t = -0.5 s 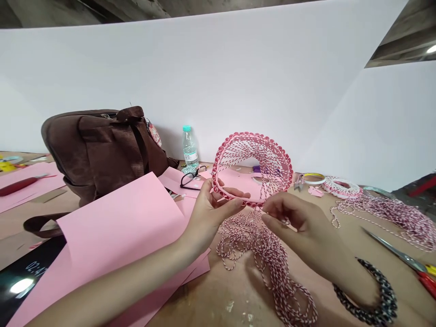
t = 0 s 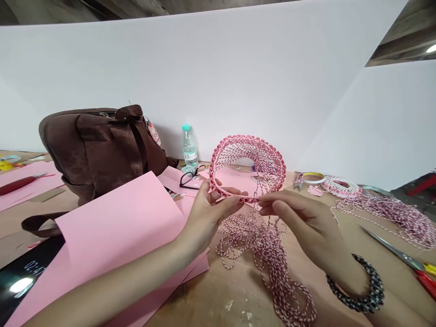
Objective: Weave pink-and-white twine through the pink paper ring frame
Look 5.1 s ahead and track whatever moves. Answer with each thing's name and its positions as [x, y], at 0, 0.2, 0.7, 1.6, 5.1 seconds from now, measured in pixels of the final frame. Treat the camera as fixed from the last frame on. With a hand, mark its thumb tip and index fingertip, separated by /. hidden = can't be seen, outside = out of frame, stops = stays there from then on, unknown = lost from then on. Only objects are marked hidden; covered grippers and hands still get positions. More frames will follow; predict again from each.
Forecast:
pink paper ring frame with woven twine: [247, 169] [251, 169] [254, 169] [258, 184] [266, 178]
left hand: [241, 196]/[229, 186] [243, 198]/[228, 187] [245, 200]/[230, 189] [239, 202]/[244, 191] unknown
right hand: [272, 205]/[259, 201] [273, 203]/[261, 200] [268, 207]/[265, 205] [285, 182]/[281, 185] [285, 185]/[288, 190]

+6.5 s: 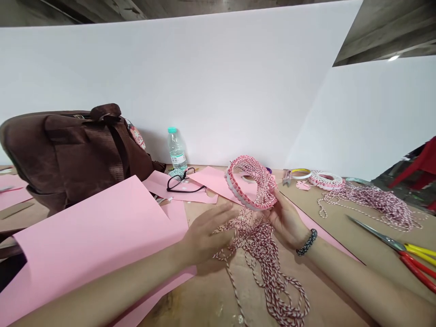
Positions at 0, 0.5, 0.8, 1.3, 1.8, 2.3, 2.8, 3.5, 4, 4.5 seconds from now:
pink paper ring frame with woven twine: [251, 182] [260, 176] [256, 181] [267, 172] [264, 175] [272, 171] [277, 167] [259, 180] [265, 176] [270, 174]
left hand: [232, 237]/[237, 237] [233, 224]/[227, 221] [234, 247]/[233, 246] [229, 221]/[229, 220] [230, 245]/[225, 247] [236, 286]/[228, 278] [236, 229]/[229, 216] [234, 238]/[239, 234] [235, 237]/[234, 236] [237, 261]/[227, 263]
right hand: [273, 189]/[269, 187] [278, 184]/[277, 180] [275, 187]/[271, 181] [284, 183]/[282, 181] [283, 183]/[281, 181] [288, 181]/[287, 179] [292, 178]/[292, 178] [280, 187]/[275, 180] [283, 185]/[280, 180] [286, 184]/[283, 181]

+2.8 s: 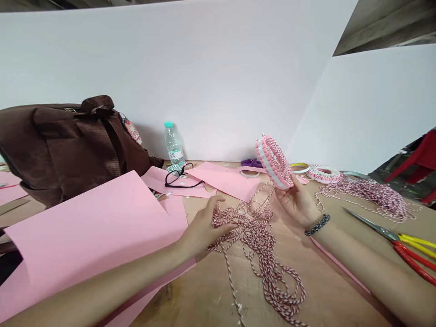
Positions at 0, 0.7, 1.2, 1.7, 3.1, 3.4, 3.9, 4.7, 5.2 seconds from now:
pink paper ring frame with woven twine: [275, 162] [256, 174] [263, 171] [267, 168] [263, 172] [261, 178] [268, 169] [264, 172] [263, 172]
left hand: [233, 223]/[226, 211] [231, 231]/[236, 228] [231, 230]/[231, 230] [234, 253]/[224, 256] [234, 232]/[235, 233] [242, 276]/[242, 273] [238, 236]/[242, 225] [242, 246]/[241, 250] [239, 239]/[238, 230]
right hand: [289, 173]/[289, 173] [277, 181]/[272, 175] [280, 179]/[277, 175] [284, 179]/[281, 175] [281, 182]/[276, 174] [278, 183]/[272, 176] [281, 181]/[277, 177] stops

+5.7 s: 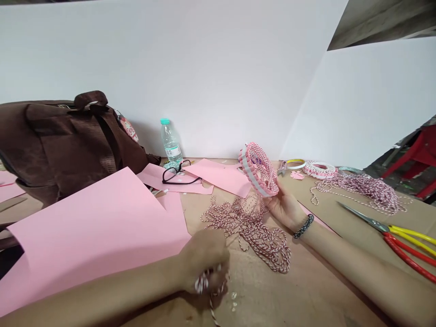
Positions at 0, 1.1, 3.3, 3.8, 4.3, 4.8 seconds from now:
pink paper ring frame with woven twine: [260, 170] [260, 172] hidden hidden hidden [219, 179]
bunch of pink-and-white twine: [251, 231] [257, 230] hidden [228, 221] [237, 170] [245, 198]
left hand: [233, 261]/[225, 268] [244, 271]/[243, 273] unknown
right hand: [274, 179]/[269, 174] [274, 178]/[265, 171] [250, 201]/[253, 177] [235, 238]/[231, 204] [241, 169]/[236, 170] [243, 231]/[244, 232]

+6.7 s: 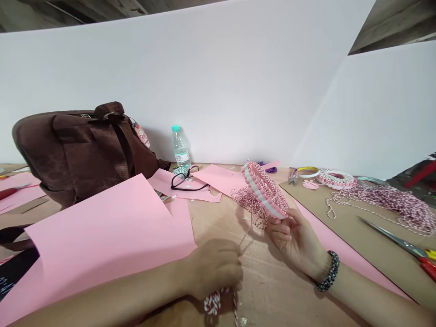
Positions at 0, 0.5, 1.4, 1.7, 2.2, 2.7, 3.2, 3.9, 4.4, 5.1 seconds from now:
bunch of pink-and-white twine: [215, 302] [222, 281] [220, 299] [226, 267] [224, 288] [225, 261] [224, 248] [224, 250] [250, 275] [228, 282]
left hand: [244, 285]/[235, 287] [241, 264]/[249, 260] [244, 277]/[247, 284] [242, 256]/[239, 249] [246, 269]/[247, 268] [241, 242]/[242, 243] [240, 239]/[238, 236] [239, 242]/[237, 238] [254, 315]/[246, 301] [242, 263]/[249, 258]

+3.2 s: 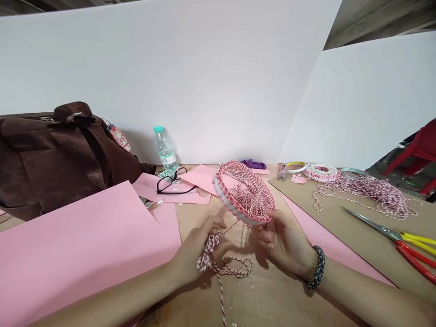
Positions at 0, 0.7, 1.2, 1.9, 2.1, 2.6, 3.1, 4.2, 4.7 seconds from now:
pink paper ring frame with woven twine: [244, 193] [245, 193] [246, 192] [246, 192] [248, 191] [248, 190] [248, 189] [243, 194] [236, 205]
bunch of pink-and-white twine: [212, 253] [212, 255] [239, 280] [215, 290] [208, 295] [210, 291] [216, 277] [222, 259] [219, 264]
left hand: [227, 242]/[226, 240] [227, 245]/[225, 242] [242, 324]/[234, 309] [229, 268]/[237, 262] [233, 280]/[229, 274] [229, 268]/[238, 262] [233, 262]/[237, 258] [235, 275]/[241, 227] [211, 209]/[216, 207]
right hand: [263, 211]/[263, 220] [264, 211]/[265, 220] [263, 213]/[265, 220] [264, 212]/[265, 221] [265, 212]/[266, 220] [266, 211]/[268, 219] [266, 211]/[268, 219] [263, 213]/[262, 221] [256, 217]/[260, 228]

